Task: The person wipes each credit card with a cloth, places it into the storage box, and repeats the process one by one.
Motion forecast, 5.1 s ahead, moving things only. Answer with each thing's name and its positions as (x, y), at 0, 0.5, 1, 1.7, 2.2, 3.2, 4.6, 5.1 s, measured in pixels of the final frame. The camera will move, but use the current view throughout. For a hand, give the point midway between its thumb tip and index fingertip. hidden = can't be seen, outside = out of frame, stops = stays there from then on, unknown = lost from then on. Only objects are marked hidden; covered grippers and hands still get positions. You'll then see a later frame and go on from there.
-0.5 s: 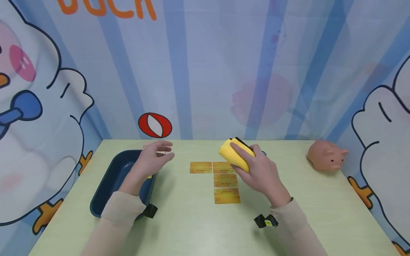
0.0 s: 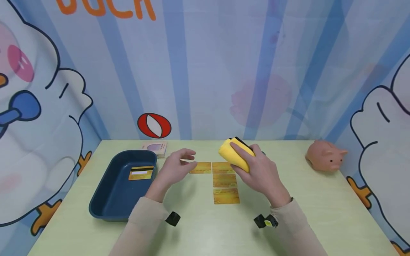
yellow cloth with black trim: (236, 154) (236, 153) (236, 155) (234, 155) (234, 156) (233, 156) (213, 168) (213, 167)
left hand: (197, 156) (197, 159) (197, 161) (192, 165) (192, 167) (193, 161) (209, 161) (206, 158)
right hand: (229, 154) (230, 154) (229, 154) (228, 154) (228, 155) (227, 156) (208, 167) (208, 166)

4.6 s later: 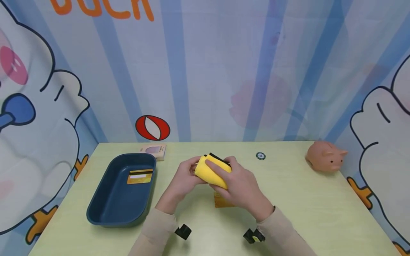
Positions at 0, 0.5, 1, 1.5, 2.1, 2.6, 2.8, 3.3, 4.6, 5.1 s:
yellow cloth with black trim: (213, 171) (214, 169) (216, 167) (221, 165) (227, 160) (232, 158) (233, 158) (232, 157) (215, 167) (212, 168)
left hand: (209, 164) (207, 161) (204, 158) (201, 157) (198, 155) (198, 156) (196, 155) (197, 160) (208, 163) (206, 160)
right hand: (208, 170) (208, 169) (211, 166) (215, 165) (222, 160) (227, 158) (227, 157) (227, 157) (210, 168) (208, 167)

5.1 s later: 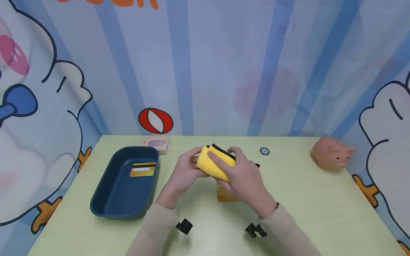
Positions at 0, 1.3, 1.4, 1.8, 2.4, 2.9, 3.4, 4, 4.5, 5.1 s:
yellow cloth with black trim: (215, 163) (228, 157) (229, 156) (230, 156) stops
gold credit card: hidden (204, 156) (203, 156) (203, 157) (201, 157) (180, 154) (152, 149) (134, 170) (138, 183) (139, 185)
left hand: (209, 155) (200, 149) (199, 149) (198, 148) (194, 150) (176, 149) (149, 146) (132, 162) (136, 173) (136, 175)
right hand: (212, 163) (222, 158) (223, 157) (225, 156) (230, 154) (230, 155) stops

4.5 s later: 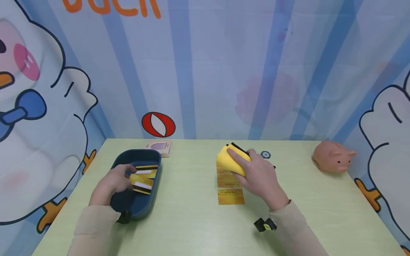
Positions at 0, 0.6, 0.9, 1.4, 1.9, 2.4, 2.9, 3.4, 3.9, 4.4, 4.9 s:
yellow cloth with black trim: (233, 159) (233, 159) (234, 159) (235, 158) (239, 156) (242, 154) stops
left hand: (139, 175) (139, 177) (139, 177) (151, 159) (194, 159) (218, 173) (221, 188) (223, 190) (222, 191) stops
right hand: (228, 159) (228, 159) (228, 159) (230, 158) (233, 156) stops

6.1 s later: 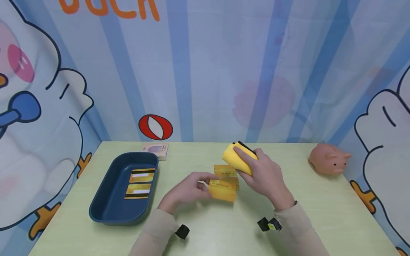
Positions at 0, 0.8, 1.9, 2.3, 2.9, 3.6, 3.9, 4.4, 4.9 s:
yellow cloth with black trim: (240, 158) (230, 163) (213, 174) (212, 174) (217, 169) (232, 161) (236, 159) stops
gold credit card: (222, 191) (218, 180) hidden hidden (199, 167) (205, 165) stops
left hand: (215, 183) (209, 170) (211, 169) (210, 168) (204, 162) (201, 159) stops
right hand: (233, 158) (223, 163) (208, 174) (208, 173) (213, 170) (227, 161) (230, 159) stops

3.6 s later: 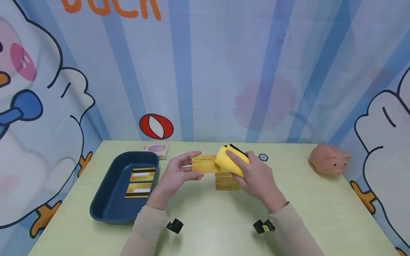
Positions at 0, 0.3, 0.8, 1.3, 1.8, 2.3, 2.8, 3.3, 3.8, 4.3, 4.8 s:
yellow cloth with black trim: (232, 161) (236, 159) (239, 157) (239, 157) (238, 156) (237, 156) (226, 164) (214, 172) (213, 172) (217, 168) (226, 165)
left hand: (201, 159) (201, 159) (200, 158) (199, 159) (199, 161) (202, 162) (205, 161) (213, 167) (211, 164) (206, 160) (200, 157)
right hand: (227, 160) (231, 159) (232, 157) (232, 157) (232, 157) (231, 157) (220, 164) (210, 172) (209, 171) (212, 169) (222, 164)

